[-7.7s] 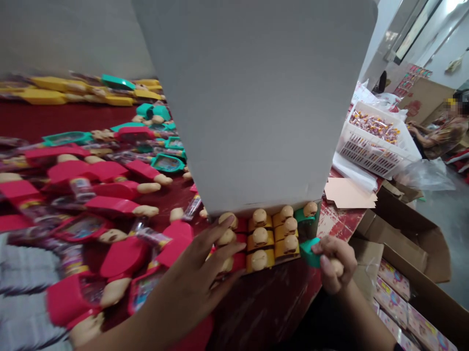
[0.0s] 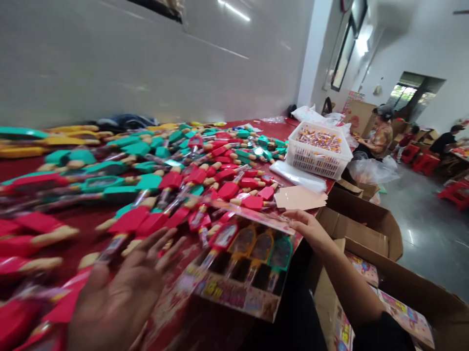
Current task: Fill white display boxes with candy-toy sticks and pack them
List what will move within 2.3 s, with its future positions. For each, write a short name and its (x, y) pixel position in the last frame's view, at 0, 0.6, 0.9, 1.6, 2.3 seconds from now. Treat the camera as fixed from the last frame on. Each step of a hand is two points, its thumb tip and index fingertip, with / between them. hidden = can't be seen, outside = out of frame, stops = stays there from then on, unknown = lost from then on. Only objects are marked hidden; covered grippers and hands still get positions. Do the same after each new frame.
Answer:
white display box with pink printed lid: (242, 263) (256, 259) (260, 260) (254, 257) (252, 260)
left hand: (126, 252)/(170, 223) (218, 295)/(229, 252) (215, 290)/(237, 249) (217, 284)/(231, 248) (220, 235)/(216, 227)
right hand: (286, 222)/(281, 216) (264, 292)/(300, 241) (273, 279)/(303, 239) (266, 292)/(295, 240) (268, 227)/(284, 219)

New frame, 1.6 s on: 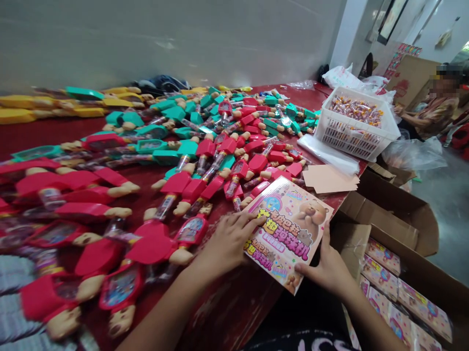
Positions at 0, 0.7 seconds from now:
left hand: (252, 250)/(263, 220) (254, 207)/(249, 198)
right hand: (296, 268)/(325, 222) (298, 206)/(313, 199)

